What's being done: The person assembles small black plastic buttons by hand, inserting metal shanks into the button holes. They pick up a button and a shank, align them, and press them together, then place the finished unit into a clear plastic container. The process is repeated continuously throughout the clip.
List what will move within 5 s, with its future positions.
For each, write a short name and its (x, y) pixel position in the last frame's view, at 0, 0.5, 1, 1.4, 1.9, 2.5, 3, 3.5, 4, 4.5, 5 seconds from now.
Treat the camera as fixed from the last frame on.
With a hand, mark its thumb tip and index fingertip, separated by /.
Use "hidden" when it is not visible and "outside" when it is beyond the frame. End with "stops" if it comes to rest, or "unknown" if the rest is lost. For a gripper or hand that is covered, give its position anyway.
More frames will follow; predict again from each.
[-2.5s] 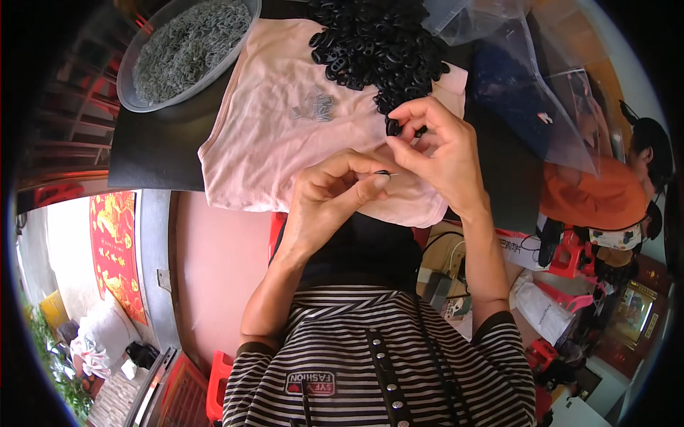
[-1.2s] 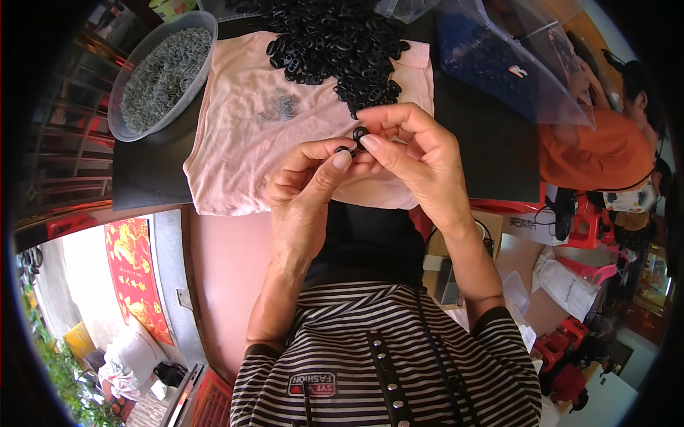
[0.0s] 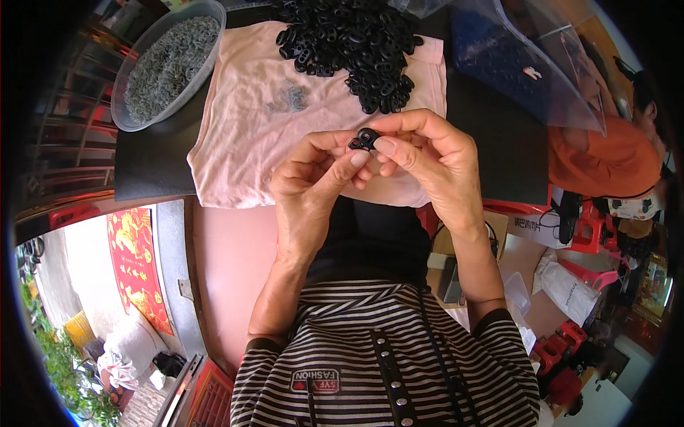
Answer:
black plastic button insert: (356, 144) (352, 145) (354, 147) (359, 151) (379, 178) (408, 167) hidden hidden hidden hidden hidden
black oval button shell: (368, 138) (363, 138) (361, 143) (360, 142) (385, 172) (412, 165) hidden hidden hidden hidden hidden
black plastic button insert: hidden hidden hidden hidden hidden hidden hidden (405, 112) (354, 148) (360, 150) (362, 148)
left hand: (356, 155)/(358, 140) (351, 153)/(354, 144) (355, 155)/(358, 150) (333, 146)/(351, 146) (375, 192)/(369, 162) (401, 180)/(398, 157) (383, 121)/(390, 101) (390, 126)/(399, 111) (358, 158)/(354, 144) (361, 161)/(361, 143) (360, 157)/(362, 143)
right hand: (386, 141)/(376, 124) (380, 145)/(370, 126) (378, 151)/(369, 133) (365, 163)/(365, 131) (387, 196)/(388, 156) (415, 178)/(416, 149) (570, 55)/(572, 34) (569, 52)/(563, 39) (368, 80)/(364, 70) (296, 83)/(303, 80) (311, 69)/(309, 71)

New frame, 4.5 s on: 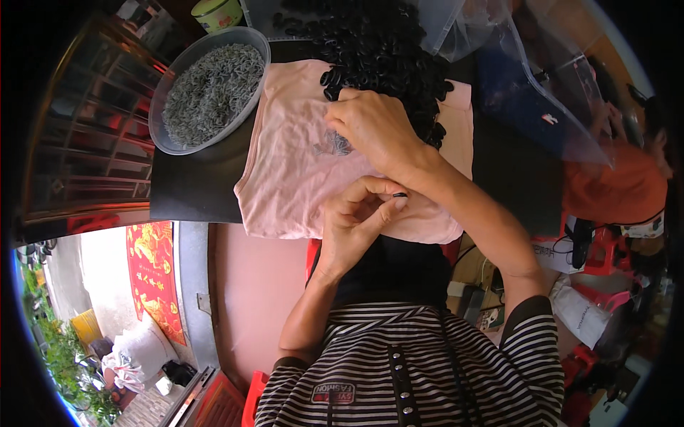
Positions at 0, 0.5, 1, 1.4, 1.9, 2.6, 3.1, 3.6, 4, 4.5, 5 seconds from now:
black plastic button insert: (400, 195) (401, 193) (383, 174) (402, 180) (411, 179) (405, 177) (397, 178) stops
small metal spring shank: hidden (350, 131) (394, 170) (412, 176) (422, 177) (414, 176) (405, 178) (405, 175) (402, 172) (404, 180) (404, 177)
left hand: (401, 206)/(401, 189) (400, 201)/(401, 189) (379, 181)/(386, 172) (391, 181)/(403, 173) (403, 180)/(411, 174) (397, 178)/(406, 174) (393, 181)/(399, 175) stops
right hand: (338, 123)/(344, 121) (358, 116)/(354, 117) (408, 167)/(401, 160) (425, 174)/(420, 168) (435, 176)/(428, 167) (426, 178)/(422, 172) (417, 179)/(417, 172) (417, 176)/(415, 169) stops

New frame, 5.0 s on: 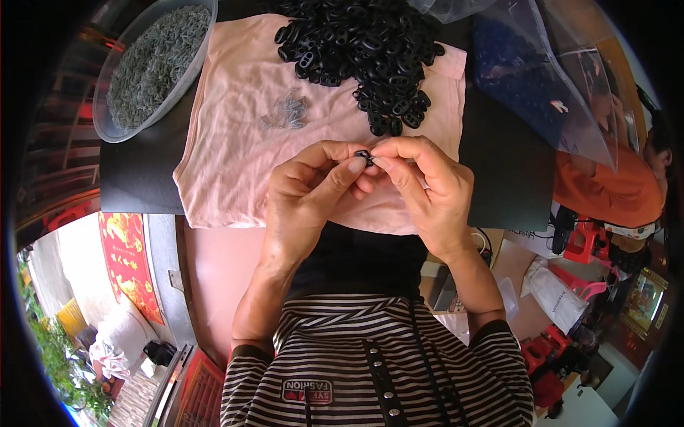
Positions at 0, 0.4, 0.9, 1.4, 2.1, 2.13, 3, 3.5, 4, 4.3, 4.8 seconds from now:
black plastic button insert: (363, 157) (359, 153) (359, 158) (360, 158) (354, 158) (353, 157) (377, 169) (388, 172) stops
small metal spring shank: (373, 157) (371, 150) (372, 158) (375, 157) (367, 157) (367, 158) (390, 170) hidden hidden hidden hidden
black oval button shell: hidden hidden (386, 123) (393, 130) (422, 144) (424, 143) (402, 162) (404, 165) (405, 169) (406, 166) (393, 167)
left hand: (354, 160)/(365, 154) (355, 157)/(363, 150) (358, 163)/(362, 156) (359, 163)/(364, 156) (353, 162)/(357, 157) (352, 162)/(356, 157) (379, 180)/(382, 167) (378, 181)/(392, 165) stops
right hand: (384, 159)/(383, 148) (412, 149)/(409, 127) (389, 132)/(398, 118) (408, 142)/(412, 129) (429, 151)/(430, 139) (431, 150)/(431, 139) (422, 169)/(409, 144) (422, 173)/(414, 154) (423, 181)/(417, 158) (422, 177)/(418, 154) (410, 179)/(406, 160)

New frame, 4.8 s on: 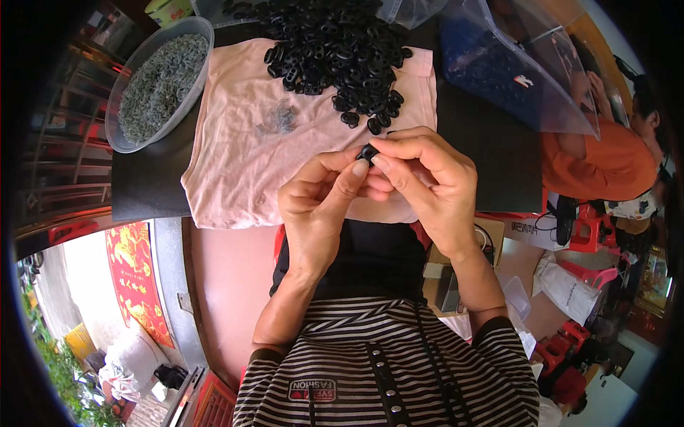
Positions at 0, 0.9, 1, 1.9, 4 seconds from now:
black plastic button insert: (362, 157) (376, 165) (376, 166) (373, 195) hidden
black oval button shell: (370, 153) (376, 158) (376, 158) (379, 191) hidden
left hand: (359, 167)/(367, 155) (356, 167)/(374, 160) (358, 167)/(373, 161) (367, 205)/(361, 186) (333, 152)/(317, 118)
right hand: (386, 161)/(379, 144) (382, 177)/(386, 148) (381, 177)/(385, 148) (386, 207)/(382, 173) (588, 85)/(596, 75)

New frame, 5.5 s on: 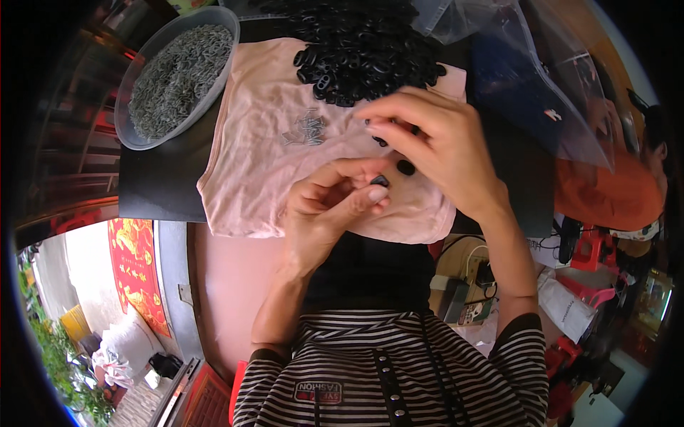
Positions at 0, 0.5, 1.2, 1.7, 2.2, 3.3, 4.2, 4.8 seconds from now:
black plastic button insert: (379, 183) (398, 208) (367, 158) (382, 164) (366, 167) hidden (331, 151) (378, 164)
small metal spring shank: hidden hidden (397, 168) (400, 171) hidden hidden (338, 151) (394, 174)
black oval button shell: (405, 168) hidden hidden hidden hidden hidden (406, 167) (424, 184)
left hand: (380, 200)/(382, 175) (388, 209)/(392, 200) (363, 166)/(369, 158) (381, 169)/(388, 167) (361, 174)/(365, 168) (325, 176)/(328, 173) (324, 160)/(340, 151) (372, 178)/(381, 170)
right hand: (375, 131)/(370, 120) (321, 107)/(321, 102) (409, 175)/(408, 165) (413, 178)/(418, 171) (397, 186)/(401, 180) (373, 204)/(373, 160) (418, 173)/(423, 163) (423, 195)/(436, 187)

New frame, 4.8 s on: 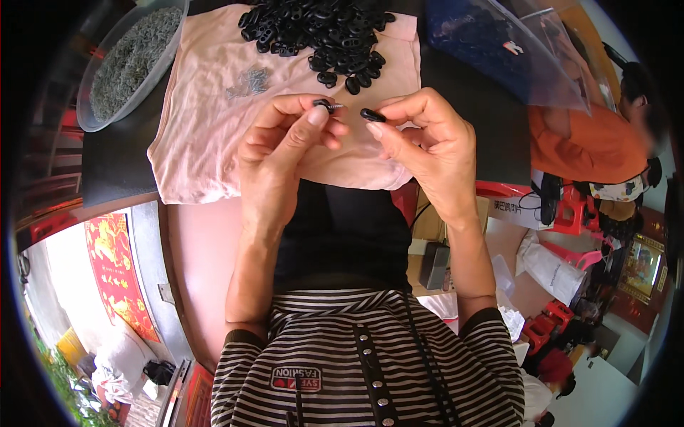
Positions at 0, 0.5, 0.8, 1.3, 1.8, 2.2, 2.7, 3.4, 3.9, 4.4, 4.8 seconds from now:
black plastic button insert: (323, 105) (342, 119) (340, 112) (337, 113) (337, 111) (333, 109) (328, 106) (348, 115) (361, 132) (367, 161) hidden
small metal spring shank: (337, 106) (359, 121) (355, 113) (352, 114) hidden hidden hidden hidden hidden hidden hidden
black oval button shell: (373, 115) (378, 119) (374, 115) (367, 109) (352, 109) (342, 106) (333, 101) (348, 106) (366, 128) (373, 159) hidden
left hand: (313, 111)/(322, 104) (335, 124)/(342, 115) (331, 118)/(340, 111) (328, 117)/(337, 115) (330, 116)/(337, 110) (327, 118)/(335, 110) (312, 110)/(325, 107) (318, 112)/(339, 114) (350, 147)/(347, 110) (362, 171)/(358, 151) (319, 95)/(325, 78)
right hand: (374, 129)/(387, 119) (383, 124)/(380, 108) (387, 121)/(375, 101) (381, 121)/(373, 96) (370, 118)/(359, 96) (361, 117)/(349, 96) (355, 107)/(344, 85) (359, 127)/(361, 93) (376, 151)/(376, 113) (374, 173)/(380, 146) (564, 51)/(559, 34)

